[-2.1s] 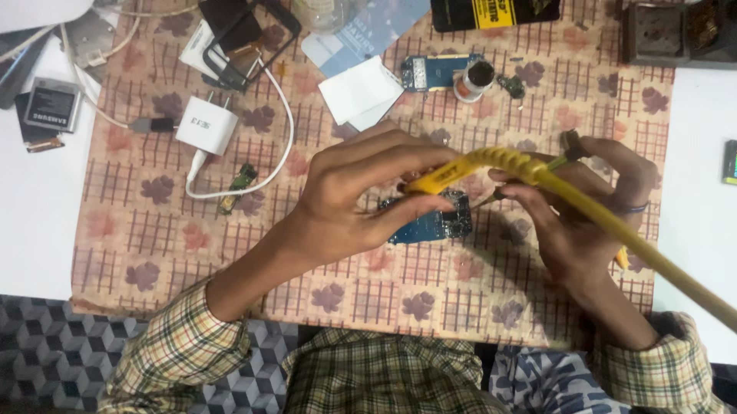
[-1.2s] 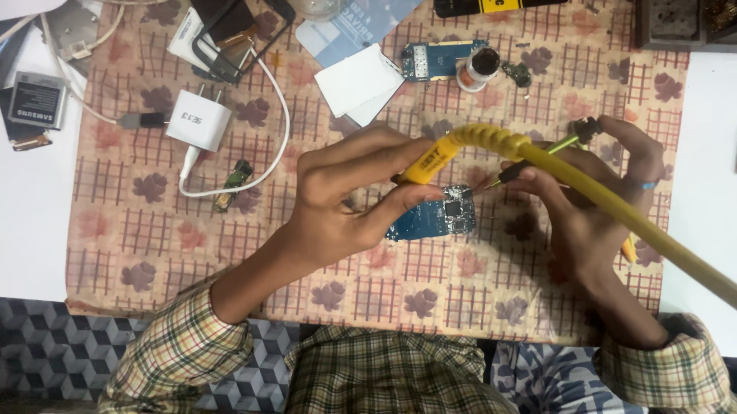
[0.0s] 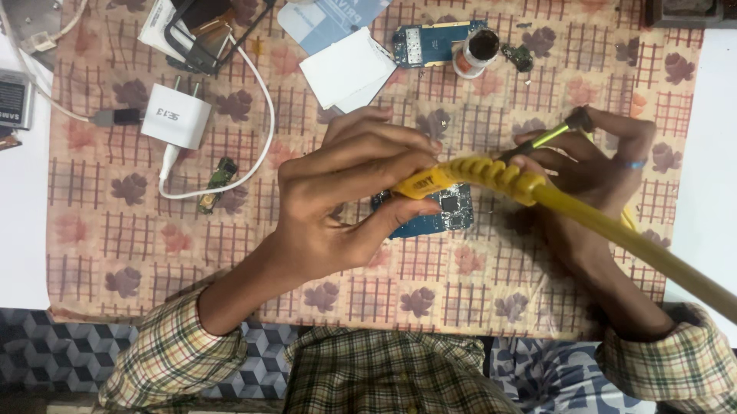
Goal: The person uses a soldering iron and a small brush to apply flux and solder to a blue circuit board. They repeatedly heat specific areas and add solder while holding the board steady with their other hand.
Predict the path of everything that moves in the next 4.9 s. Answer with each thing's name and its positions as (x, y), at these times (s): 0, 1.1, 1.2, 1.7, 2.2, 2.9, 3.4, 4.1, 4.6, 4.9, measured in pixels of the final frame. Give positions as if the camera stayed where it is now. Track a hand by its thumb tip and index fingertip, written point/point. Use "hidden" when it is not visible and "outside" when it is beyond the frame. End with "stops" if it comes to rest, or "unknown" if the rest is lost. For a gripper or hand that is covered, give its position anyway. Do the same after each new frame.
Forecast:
yellow soldering iron: (428, 182) (436, 191) (436, 193) (444, 200) (446, 203) (443, 201) (446, 211) (448, 213) stops
green and black precision screwdriver: (533, 143) (520, 145) (518, 147) (518, 146) (513, 139) (519, 146) (517, 148) (515, 151) (518, 153) (516, 157)
left hand: (434, 205)/(432, 173) (434, 207)/(433, 186) (436, 206)/(435, 185) (439, 211)/(443, 186) (439, 214)/(443, 188) (436, 210)/(439, 180) (440, 217)/(444, 187) (443, 224)/(446, 196) stops
right hand: (525, 152)/(588, 119) (515, 157)/(570, 118) (512, 162)/(568, 120) (510, 150)/(577, 108) (510, 143)/(573, 92) (518, 147)/(572, 109) (515, 154)/(571, 123) (514, 152)/(572, 120) (515, 157)/(573, 124) (516, 159)/(569, 126)

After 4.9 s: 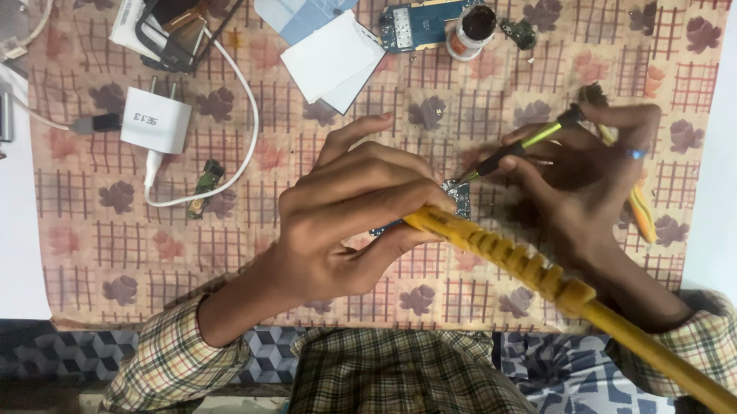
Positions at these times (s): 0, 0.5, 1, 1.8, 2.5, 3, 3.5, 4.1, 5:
yellow soldering iron: (441, 224) (444, 223) (428, 222) (461, 256) (466, 283) (522, 217) (512, 212) (624, 121) (583, 78)
green and black precision screwdriver: (521, 145) (529, 169) (545, 158) (467, 195) (432, 222) (330, 105) (339, 108) (345, 131) (358, 181)
left hand: (440, 227)/(441, 204) (442, 228)/(441, 204) (432, 238)/(420, 193) (395, 195)/(429, 202) (413, 207)/(397, 150) (336, 109)/(326, 86) (348, 116)/(333, 95) (350, 149)/(347, 115) (366, 192)/(369, 165)
right hand: (521, 146)/(581, 109) (528, 188)/(633, 136) (533, 167)/(572, 137) (423, 249)/(441, 217) (438, 263)/(426, 241) (477, 228)/(498, 204) (465, 220)/(569, 196) (588, 127)/(610, 101) (607, 79)/(597, 69)

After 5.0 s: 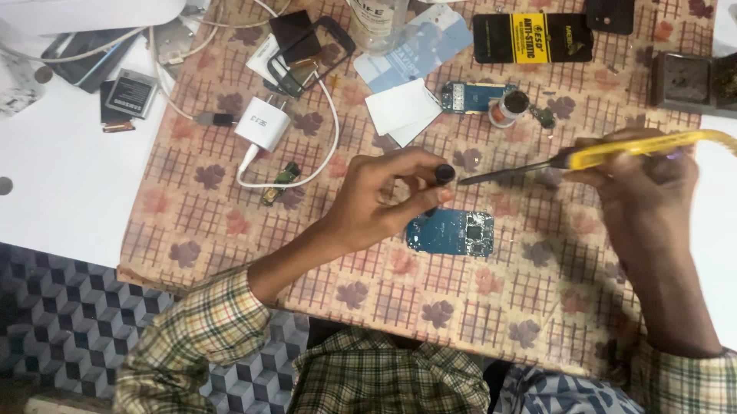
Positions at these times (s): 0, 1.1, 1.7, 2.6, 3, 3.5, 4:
yellow soldering iron: (599, 154) (552, 210) (559, 212) (554, 215) (560, 214) (557, 213) (540, 213)
green and black precision screwdriver: (439, 189) (413, 200) (415, 192) (413, 197) (413, 198) (415, 202) (422, 213)
left hand: (443, 197)/(449, 178) (422, 204)/(418, 200) (426, 199)/(419, 192) (425, 202)/(414, 196) (424, 202)/(414, 199) (425, 206)/(415, 203) (433, 219)/(415, 218)
right hand: (615, 158)/(609, 148) (547, 204)/(551, 193) (553, 208)/(560, 197) (545, 208)/(554, 195) (555, 206)/(562, 195) (551, 208)/(558, 194) (511, 218)/(536, 188)

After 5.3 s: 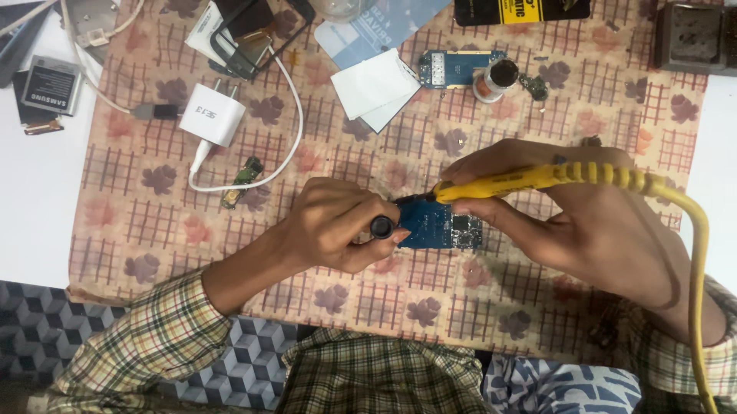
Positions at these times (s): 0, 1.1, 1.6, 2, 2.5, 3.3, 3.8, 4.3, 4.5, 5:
yellow soldering iron: (484, 185) (485, 185) (479, 178) (481, 174) (484, 170) (484, 174) (484, 173) (486, 177) stops
green and black precision screwdriver: (382, 227) (382, 217) (383, 219) (384, 218) (384, 220) (377, 203) (380, 207) (380, 211) (380, 211) (379, 221)
left hand: (403, 232)/(385, 224) (403, 225)/(391, 214) (405, 226)/(389, 217) (406, 225)/(390, 218) (403, 223)/(387, 216) (403, 215)/(382, 206) (409, 215)/(405, 209) (407, 214)/(414, 216) (407, 215)/(409, 218) (411, 225)/(408, 228)
right hand: (476, 228)/(485, 180) (464, 218)/(456, 181) (468, 215)/(461, 178) (471, 212)/(466, 174) (473, 209)/(467, 170) (472, 209)/(465, 174) (473, 211)/(469, 167) (470, 209)/(467, 170) (474, 211)/(471, 169) (473, 213)/(468, 176)

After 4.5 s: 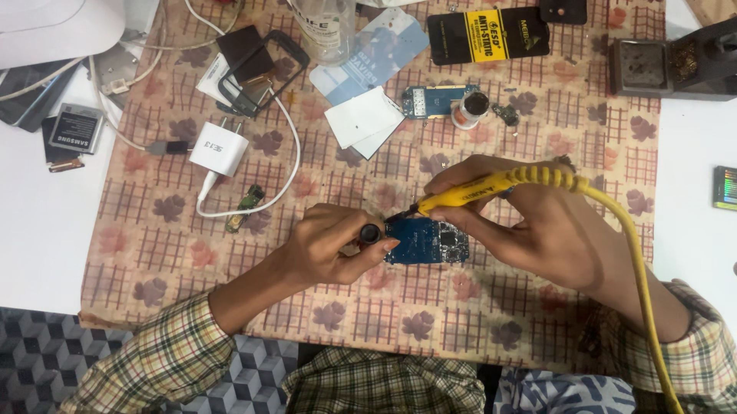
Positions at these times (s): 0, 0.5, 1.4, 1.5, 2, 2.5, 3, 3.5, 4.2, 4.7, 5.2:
yellow soldering iron: (461, 193) (461, 193) (461, 195) (461, 195) (461, 194) (461, 195) (461, 195) (462, 191) (429, 170) (430, 171) (506, 150)
green and black precision screwdriver: (370, 233) (369, 242) (368, 242) (371, 240) (372, 247) (371, 250) (373, 254) (376, 259) (389, 292) (391, 294) (394, 301)
left hand: (394, 237)/(396, 238) (398, 245)/(395, 247) (391, 247)/(376, 242) (394, 244)/(384, 245) (396, 252)/(383, 244) (391, 256)/(379, 249) (392, 259)/(379, 253) (396, 264)/(381, 257) (406, 288)/(396, 271) (409, 293)/(395, 274) (411, 297)/(401, 281)
right hand: (451, 225)/(447, 189) (450, 226)/(444, 194) (448, 226)/(447, 193) (449, 228)/(447, 193) (450, 228)/(448, 189) (449, 225)/(447, 194) (449, 224)/(448, 191) (449, 222)/(453, 190) (412, 170)/(411, 155) (414, 172)/(413, 156) (478, 145)/(484, 136)

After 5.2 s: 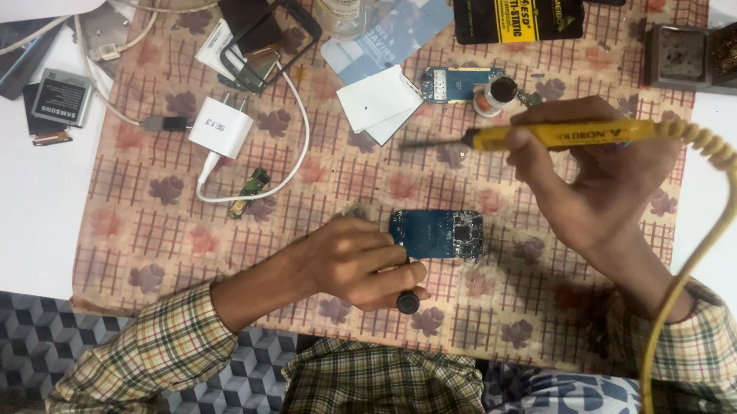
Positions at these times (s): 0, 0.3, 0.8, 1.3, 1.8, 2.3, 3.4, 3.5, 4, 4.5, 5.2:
yellow soldering iron: (547, 137) (528, 168) (506, 182) (494, 194) (488, 202) stops
green and black precision screwdriver: (407, 287) (408, 292) (406, 299) (408, 299) (407, 299) (374, 224) (368, 206) (368, 205) (366, 203) (368, 204) (367, 192)
left hand: (425, 284)/(415, 268) (424, 299)/(407, 277) (426, 308)/(380, 295) (422, 311)/(385, 293) (420, 305)/(379, 293) (371, 222)/(375, 224) (361, 199)/(365, 199) (361, 199)/(366, 197) (360, 199)/(365, 197) (367, 202)/(367, 195) (369, 188)/(362, 178)
right hand: (516, 129)/(523, 119) (507, 162)/(508, 171) (484, 186)/(490, 182) (458, 199)/(478, 188) (458, 229)/(475, 217) (459, 226)/(475, 201) (459, 229)/(488, 214) (461, 231)/(486, 212) (460, 233)/(480, 212) (460, 234)/(493, 223) (464, 234)/(491, 219)

